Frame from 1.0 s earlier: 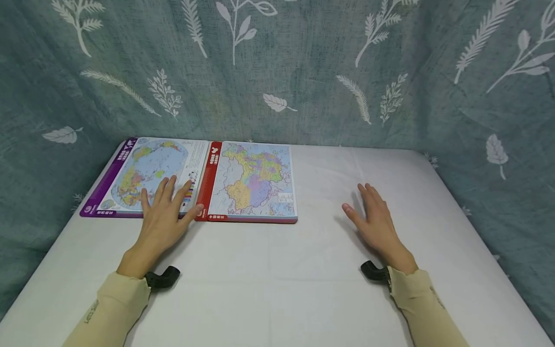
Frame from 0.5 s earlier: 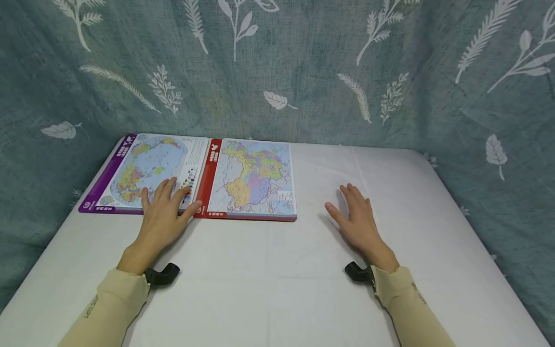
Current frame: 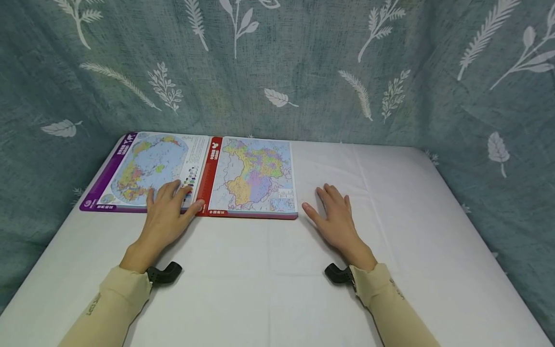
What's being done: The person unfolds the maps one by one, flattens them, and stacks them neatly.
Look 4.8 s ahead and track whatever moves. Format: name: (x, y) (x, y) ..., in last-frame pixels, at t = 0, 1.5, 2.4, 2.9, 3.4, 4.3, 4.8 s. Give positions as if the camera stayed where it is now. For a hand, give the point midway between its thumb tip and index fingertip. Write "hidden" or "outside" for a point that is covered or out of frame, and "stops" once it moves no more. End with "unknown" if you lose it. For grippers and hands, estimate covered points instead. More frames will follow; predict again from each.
red-edged folding map of China: (249, 177) (249, 175) (252, 174) (255, 171) (258, 171) (264, 169) (269, 169)
right hand: (316, 198) (296, 203) (302, 198) (307, 198) (312, 197) (321, 196) (332, 195)

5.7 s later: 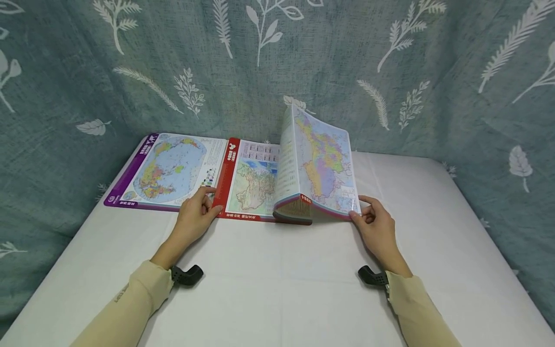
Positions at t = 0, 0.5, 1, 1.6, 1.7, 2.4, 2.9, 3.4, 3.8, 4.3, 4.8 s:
red-edged folding map of China: (290, 173) (299, 174) (308, 174) (314, 174) (316, 174) (327, 176) (337, 178) (345, 180) (349, 182) (350, 187) (350, 188)
right hand: (359, 203) (370, 204) (376, 204) (391, 206) (394, 207) (416, 210) (435, 212) (453, 217) (470, 220) (487, 227) (481, 227)

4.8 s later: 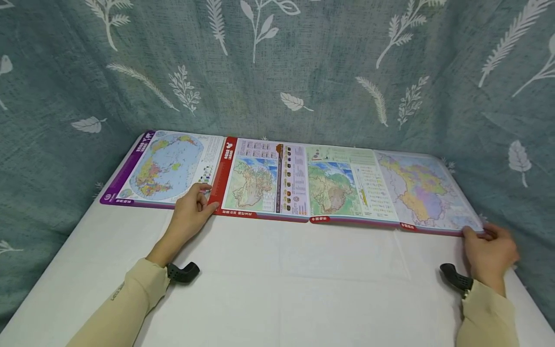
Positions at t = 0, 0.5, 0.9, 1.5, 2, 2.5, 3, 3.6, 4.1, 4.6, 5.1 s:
left hand: (223, 195) (223, 196) (222, 194) (211, 189) (199, 185) (177, 179) (147, 178) (113, 187) (120, 192) stops
right hand: (478, 224) (464, 213) (428, 203) (383, 198) (350, 192) (309, 191) (268, 192) (236, 195) (210, 200) stops

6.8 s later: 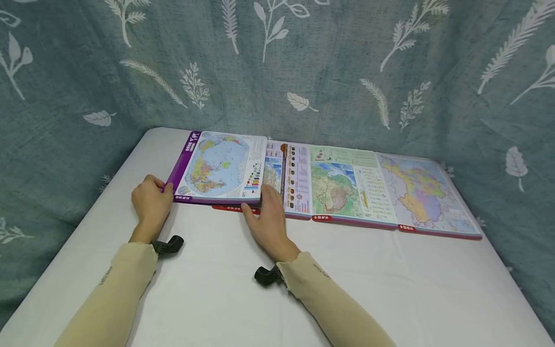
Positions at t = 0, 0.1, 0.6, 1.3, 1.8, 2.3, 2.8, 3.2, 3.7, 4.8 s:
purple-edged folding world map: (216, 168) (219, 167) (230, 169) (248, 172) (255, 173) (261, 175) stops
left hand: (177, 184) (179, 185) (192, 188) (210, 193) (218, 195) (224, 196) stops
right hand: (260, 193) (262, 194) (274, 195) (290, 197) (297, 200) (303, 203) (305, 204) (307, 203) (309, 200) (313, 201)

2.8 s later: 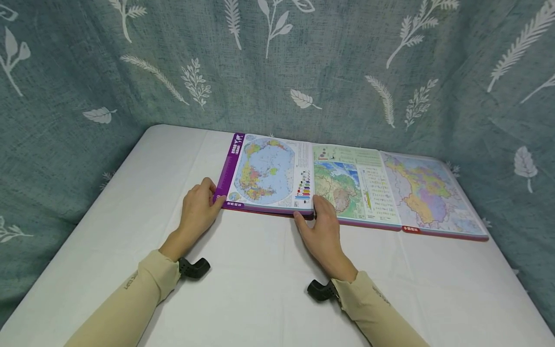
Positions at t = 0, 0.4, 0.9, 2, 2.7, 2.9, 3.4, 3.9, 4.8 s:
purple-edged folding world map: (265, 173) (266, 173) (267, 173) (268, 173) (268, 173) (269, 173) (278, 167) (288, 166) (309, 165)
right hand: (308, 204) (310, 202) (312, 200) (316, 201) (318, 201) (317, 201) (331, 196) (344, 195) (374, 197)

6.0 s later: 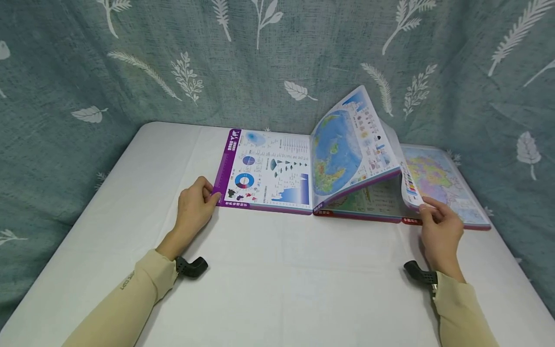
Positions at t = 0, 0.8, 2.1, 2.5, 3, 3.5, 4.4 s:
purple-edged folding world map: (336, 160) (348, 165) (352, 177) stops
right hand: (424, 200) (456, 206) (483, 221) stops

